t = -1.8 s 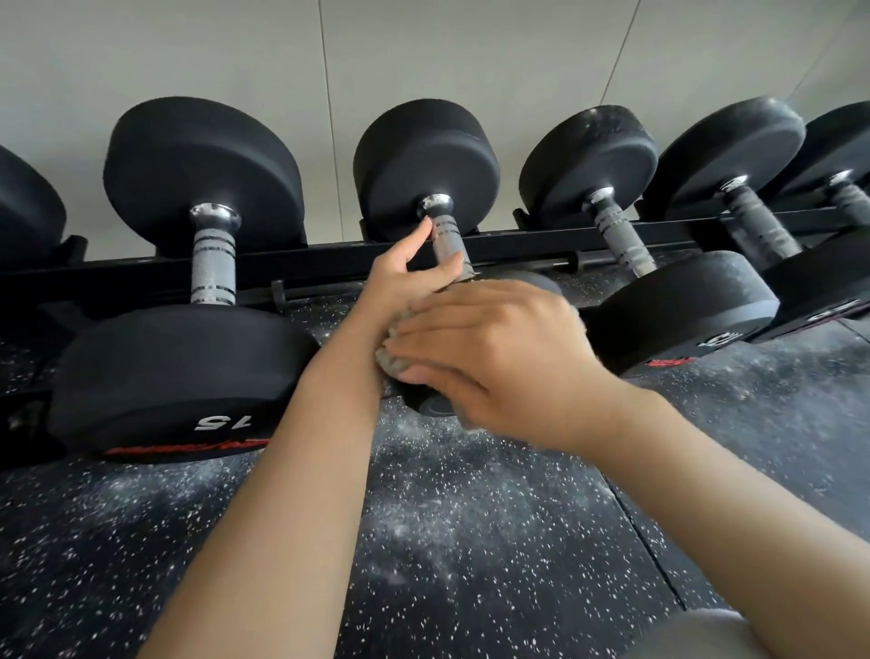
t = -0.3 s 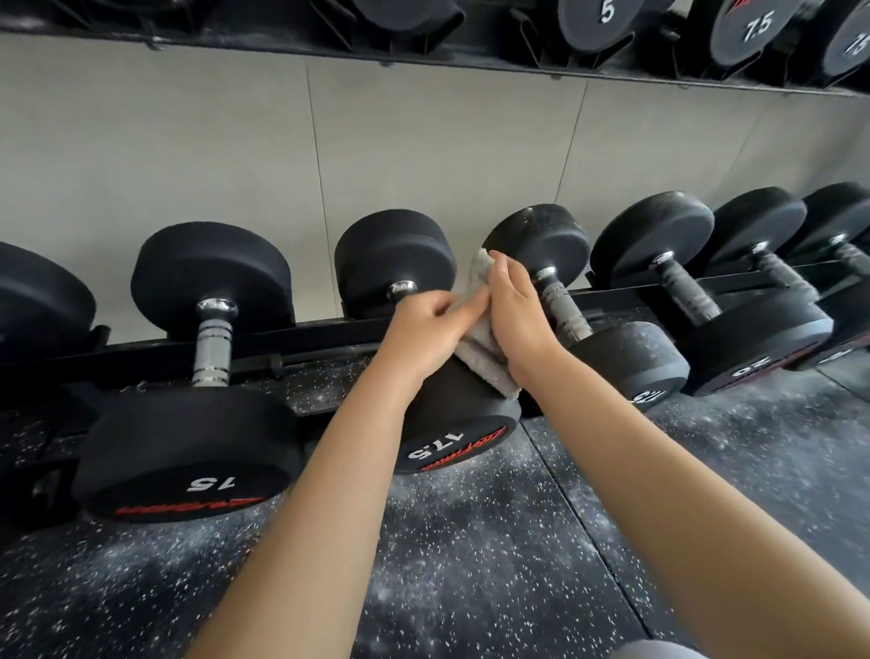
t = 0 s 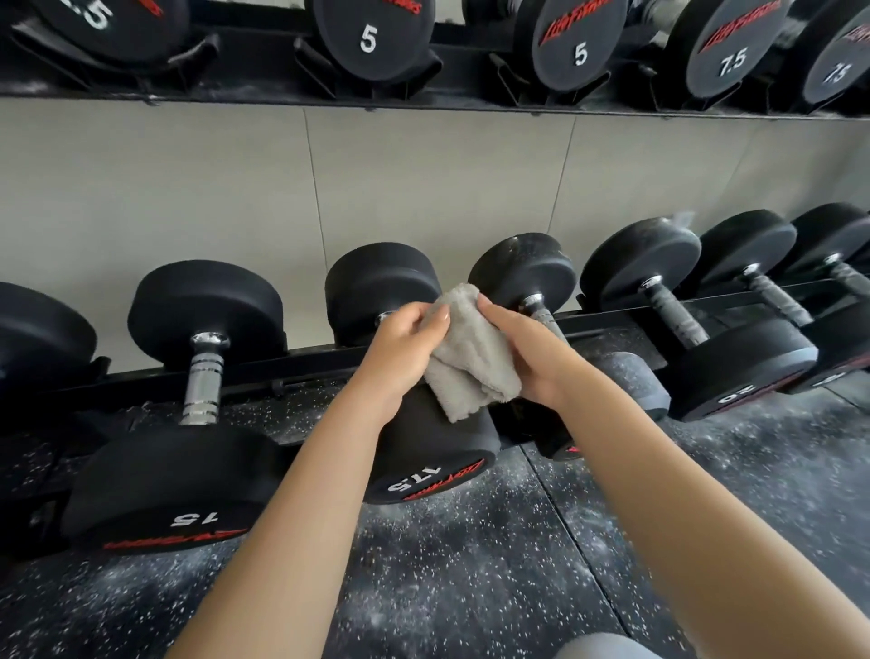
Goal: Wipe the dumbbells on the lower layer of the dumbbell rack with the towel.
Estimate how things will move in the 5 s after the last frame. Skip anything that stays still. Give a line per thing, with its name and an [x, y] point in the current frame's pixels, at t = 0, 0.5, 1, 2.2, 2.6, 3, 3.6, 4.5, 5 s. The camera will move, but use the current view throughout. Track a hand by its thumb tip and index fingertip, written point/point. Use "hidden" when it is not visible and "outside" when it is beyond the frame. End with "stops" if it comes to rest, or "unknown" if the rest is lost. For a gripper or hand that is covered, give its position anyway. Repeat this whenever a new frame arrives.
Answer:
small gray towel: [469, 353] [560, 323] [625, 290] [563, 353] [658, 330] [628, 378] [603, 366] [603, 369] [656, 390]
left hand: [450, 305]/[457, 320] [544, 283]/[545, 276] [543, 303]/[544, 301] [519, 306]/[521, 299] [565, 334]/[545, 302] [584, 350]/[542, 301] stops
right hand: [474, 300]/[455, 322] [570, 279]/[558, 288] [648, 254]/[628, 262] [550, 330]/[561, 345] [653, 287]/[643, 316] [642, 331]/[626, 363] [588, 349]/[631, 336] [596, 355]/[622, 332] [643, 350]/[625, 359]

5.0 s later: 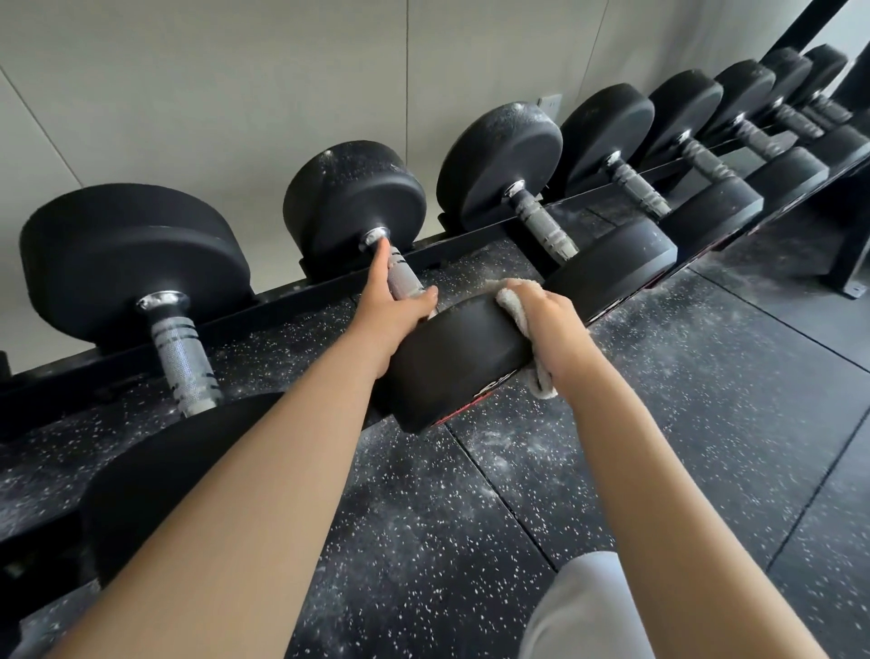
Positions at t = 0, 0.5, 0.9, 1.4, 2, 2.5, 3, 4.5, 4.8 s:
small gray towel: [523, 329] [506, 319] [502, 326] [506, 328] [463, 337] [465, 322] [542, 338] [415, 179] [373, 162]
left hand: [439, 291]/[389, 235] [438, 290]/[387, 239] [438, 289]/[384, 237] [442, 288]/[412, 295] [444, 294]/[426, 299] [440, 294]/[424, 299] [431, 275]/[417, 293] [404, 263]/[308, 262] [408, 252]/[307, 249]
right hand: [505, 284]/[488, 296] [496, 280]/[472, 275] [501, 291]/[490, 306] [493, 283]/[479, 286] [447, 322]/[464, 285] [474, 287]/[463, 306] [518, 296]/[507, 318] [396, 143]/[369, 141] [343, 126]/[330, 137]

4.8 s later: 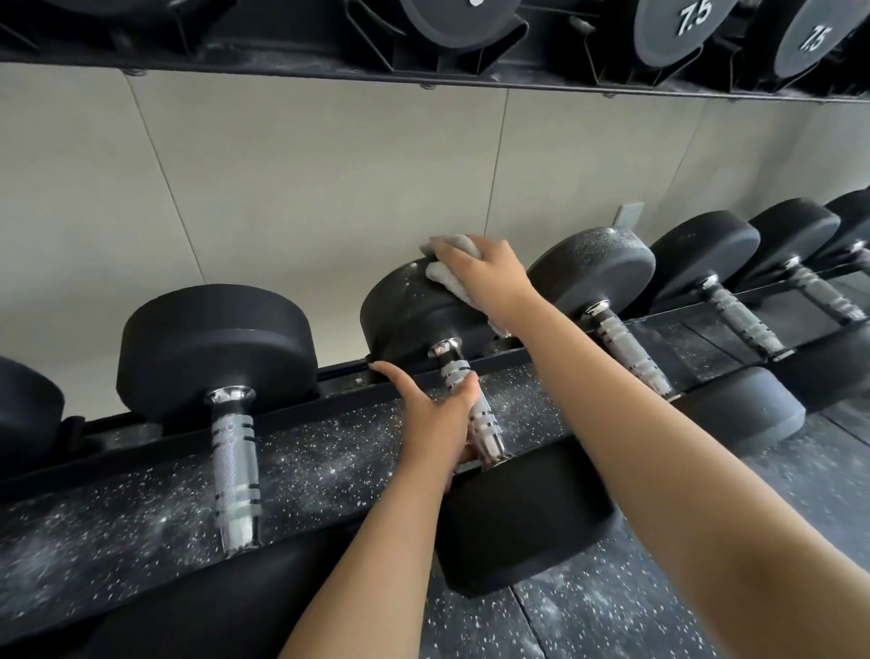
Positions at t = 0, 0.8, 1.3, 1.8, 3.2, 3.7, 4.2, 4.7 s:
small gray towel: [455, 276] [488, 292] [453, 284] [443, 277] [417, 275] [525, 323] [480, 376] [514, 358]
left hand: [479, 370]/[376, 351] [475, 367]/[480, 387] [471, 368]/[473, 378] [471, 369]/[476, 378] [468, 373]/[467, 379] [468, 368]/[452, 382] [440, 296]/[497, 311] [500, 306]/[521, 307]
right hand: [432, 243]/[418, 249] [473, 248]/[453, 256] [441, 245]/[440, 262] [410, 255]/[399, 261] [341, 327]/[365, 320] [508, 261]/[500, 284] [496, 273]/[438, 310] [516, 334]/[513, 351]

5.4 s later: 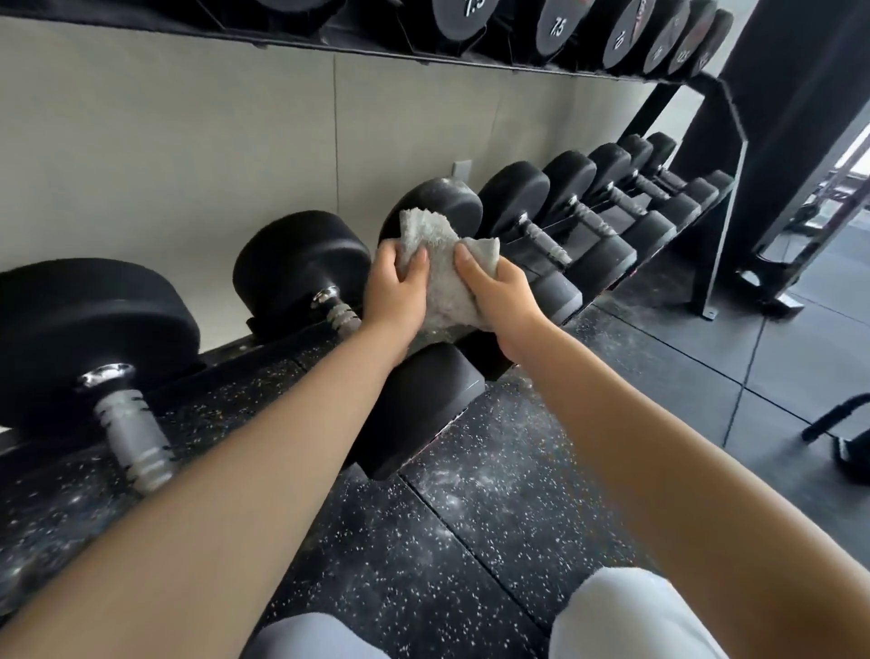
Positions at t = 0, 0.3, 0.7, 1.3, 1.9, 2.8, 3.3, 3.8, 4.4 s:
small gray towel: [444, 274] [481, 233] [487, 220] [468, 260] [501, 273] [549, 274] [547, 276] [570, 308] [571, 305]
left hand: [422, 242]/[415, 241] [459, 209]/[455, 212] [470, 202]/[468, 214] [472, 250]/[448, 249] [463, 261]/[439, 263] [506, 277]/[479, 286] [488, 265]/[469, 281] [493, 268]/[462, 275] [493, 268]/[458, 273]
right hand: [455, 249]/[450, 268] [488, 209]/[482, 224] [489, 201]/[484, 225] [463, 237]/[461, 252] [489, 266]/[502, 268] [553, 261]/[528, 256] [555, 267]/[531, 271] [551, 272]/[542, 287] [551, 262]/[535, 278]

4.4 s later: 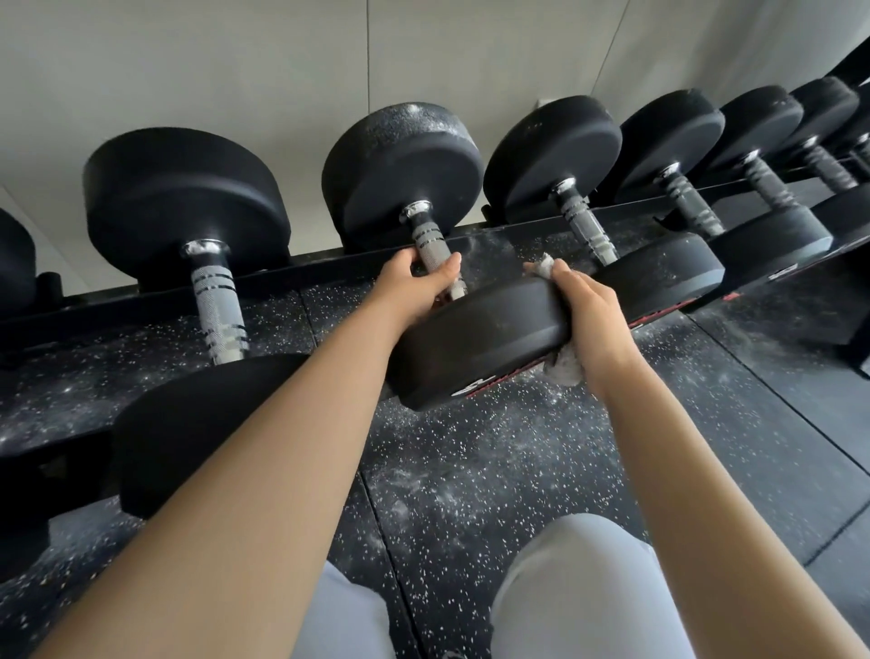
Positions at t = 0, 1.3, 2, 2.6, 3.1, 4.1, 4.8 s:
small gray towel: [561, 333] [516, 287] [554, 290] [456, 248] [461, 233] [470, 160] [472, 148]
left hand: [464, 251]/[432, 249] [460, 257]/[458, 273] [443, 227]/[442, 236] [390, 212]/[415, 230] [394, 212]/[419, 231] [436, 221]/[442, 231] [437, 217]/[444, 229]
right hand: [548, 260]/[518, 279] [410, 366]/[408, 359] [517, 225]/[517, 281] [414, 201]/[429, 202] [406, 186]/[417, 190] [450, 94]/[430, 118] [420, 79]/[412, 116]

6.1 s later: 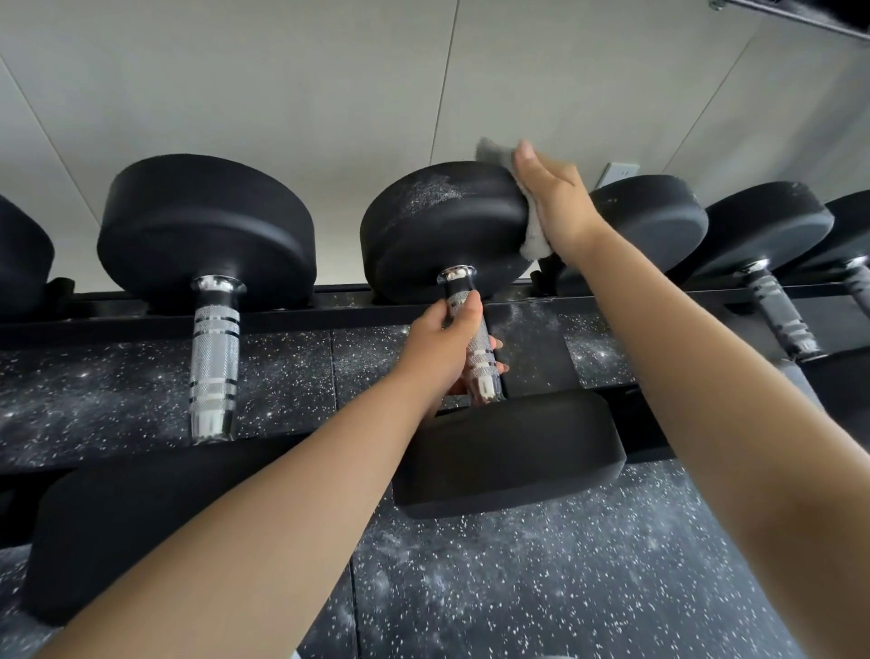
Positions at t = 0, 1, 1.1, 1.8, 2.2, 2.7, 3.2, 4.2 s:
small gray towel: [527, 211] [454, 185] [440, 188] [406, 196] [345, 248] [348, 249] [509, 188] [510, 196]
left hand: [479, 290]/[483, 302] [477, 292]/[482, 305] [476, 291]/[482, 304] [478, 293]/[483, 304] [475, 306]/[482, 312] [473, 312]/[484, 317] [478, 291]/[483, 305] [479, 292]/[484, 301]
right hand: [520, 148]/[474, 175] [412, 121]/[401, 131] [408, 142]/[398, 146] [385, 183]/[387, 196] [335, 261]/[329, 240] [345, 278]/[335, 250] [500, 170]/[508, 216] [509, 152]/[509, 207]

